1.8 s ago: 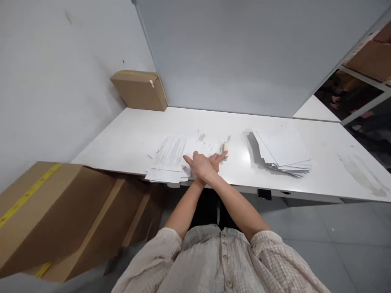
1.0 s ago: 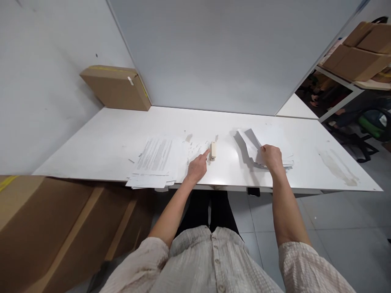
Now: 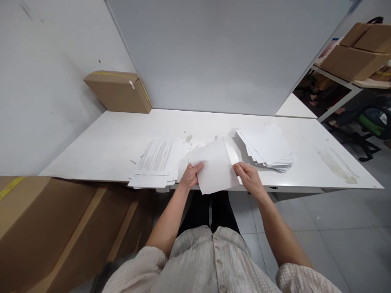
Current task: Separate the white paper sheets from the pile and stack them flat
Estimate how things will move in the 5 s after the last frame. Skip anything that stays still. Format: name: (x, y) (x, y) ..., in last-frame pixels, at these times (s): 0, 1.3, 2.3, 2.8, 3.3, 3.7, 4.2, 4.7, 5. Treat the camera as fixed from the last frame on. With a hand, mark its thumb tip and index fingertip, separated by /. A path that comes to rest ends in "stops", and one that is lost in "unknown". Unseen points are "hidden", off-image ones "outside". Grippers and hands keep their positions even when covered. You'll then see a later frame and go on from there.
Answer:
white paper sheet: (214, 166) (196, 164) (193, 171) (207, 215) (245, 163) hidden hidden hidden hidden
white paper sheet: (265, 145) (217, 164) (248, 158) (212, 185) (218, 170) (220, 157) (217, 164) (217, 159) (218, 160)
left hand: (202, 163)/(204, 157) (201, 161)/(206, 158) (194, 158)/(197, 158) (209, 163)/(216, 163) (202, 159)/(203, 156) (204, 160)/(196, 152) (200, 157)/(202, 161) (202, 155)/(203, 154) (202, 153)/(202, 160)
right hand: (238, 162)/(235, 166) (233, 165)/(233, 169) (239, 164)/(237, 166) (217, 173)/(216, 180) (244, 169)/(225, 170) (236, 161)/(235, 154) (232, 161)/(230, 154) (230, 158)/(229, 154) (230, 157)/(228, 153)

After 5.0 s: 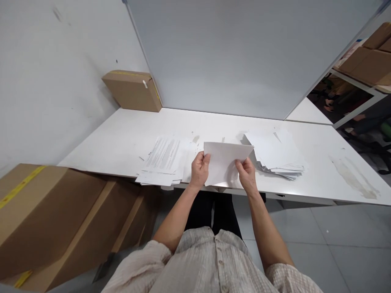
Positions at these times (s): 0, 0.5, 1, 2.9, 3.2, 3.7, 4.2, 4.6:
white paper sheet: (225, 163) (226, 189) (234, 184) (164, 156) stops
white sheet with printed table: hidden hidden hidden (269, 147) (269, 147) (265, 145) (264, 146) (251, 151)
left hand: (210, 155)/(209, 162) (211, 173)/(210, 170) (213, 162)/(217, 153) unknown
right hand: (238, 161)/(236, 157) (237, 192)/(236, 190) (244, 188)/(242, 188) unknown

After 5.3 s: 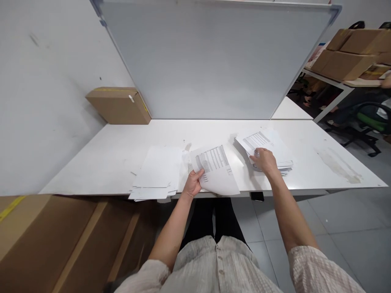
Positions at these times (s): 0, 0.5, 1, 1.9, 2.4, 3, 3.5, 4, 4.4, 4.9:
white sheet with printed table: (215, 169) (217, 172) (194, 169) hidden hidden hidden hidden hidden hidden hidden
white paper sheet: (260, 144) (255, 141) (216, 170) (220, 170) (219, 172) (226, 167) (225, 175) (227, 199) (232, 191) (230, 186)
left hand: (204, 169)/(204, 162) (206, 169)/(208, 163) (199, 165)/(206, 164) (206, 168)/(208, 161) (206, 169)/(208, 168) (203, 169)/(205, 168) (204, 172)/(205, 170) (208, 178)/(208, 181) (203, 165)/(207, 159) (205, 168)/(213, 159)
right hand: (253, 155)/(255, 149) (268, 147)/(265, 146) (234, 169)/(235, 170) (236, 165)/(235, 163) (235, 164)/(232, 162) (248, 170)/(251, 162) (239, 175)/(238, 174) (236, 208)/(236, 212) (237, 204)/(238, 213) (232, 197)/(233, 206)

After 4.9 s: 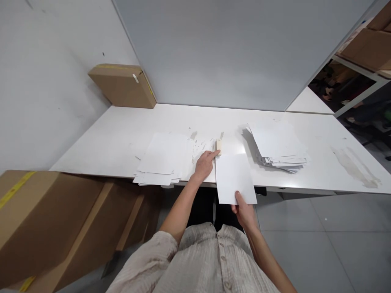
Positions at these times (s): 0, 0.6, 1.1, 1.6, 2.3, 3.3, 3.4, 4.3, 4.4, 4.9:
white paper sheet: (235, 179) (235, 180) (227, 178) (162, 156) stops
hole-punched printed sheet: hidden hidden hidden (278, 142) (278, 138) (238, 172) (238, 176) (214, 188) (207, 190) hidden
white paper sheet: hidden hidden hidden hidden hidden (287, 142) (287, 142) (259, 150) (234, 176) (218, 191)
left hand: (210, 159)/(219, 151) (209, 159)/(218, 150) (214, 179)/(216, 178) (154, 158)/(151, 159) (212, 171)/(215, 164) (222, 173)/(222, 167) (220, 173)/(219, 166) (207, 185)/(207, 180) (207, 186)/(207, 182) (197, 185)/(205, 183)
right hand: (236, 191)/(236, 199) (237, 193)/(237, 205) (228, 197)/(225, 215) (229, 196)/(225, 194) (262, 153)/(265, 148) (276, 177)/(264, 180) (274, 160)/(270, 157) (281, 170)/(274, 171) (256, 180)/(253, 185) (238, 191)/(237, 196)

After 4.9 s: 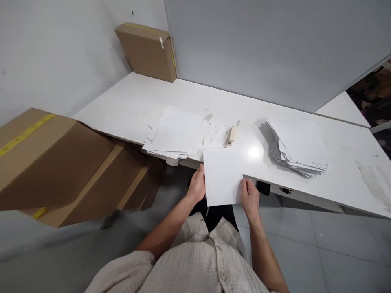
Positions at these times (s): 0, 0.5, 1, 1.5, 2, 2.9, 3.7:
white paper sheet: (223, 176) (223, 171) (237, 150) (235, 149) (235, 147) (233, 143) (239, 179)
left hand: (204, 165)/(212, 165) (210, 168)/(210, 167) (211, 153)/(207, 144) (212, 150)/(212, 151) (210, 148)/(209, 149) (213, 157)/(214, 158) (225, 172)/(225, 175)
right hand: (243, 181)/(240, 186) (236, 186)/(238, 182) (269, 161)/(267, 159) (261, 154)/(262, 151) (252, 156)/(251, 155) (251, 160)/(251, 159) (249, 180)/(247, 175)

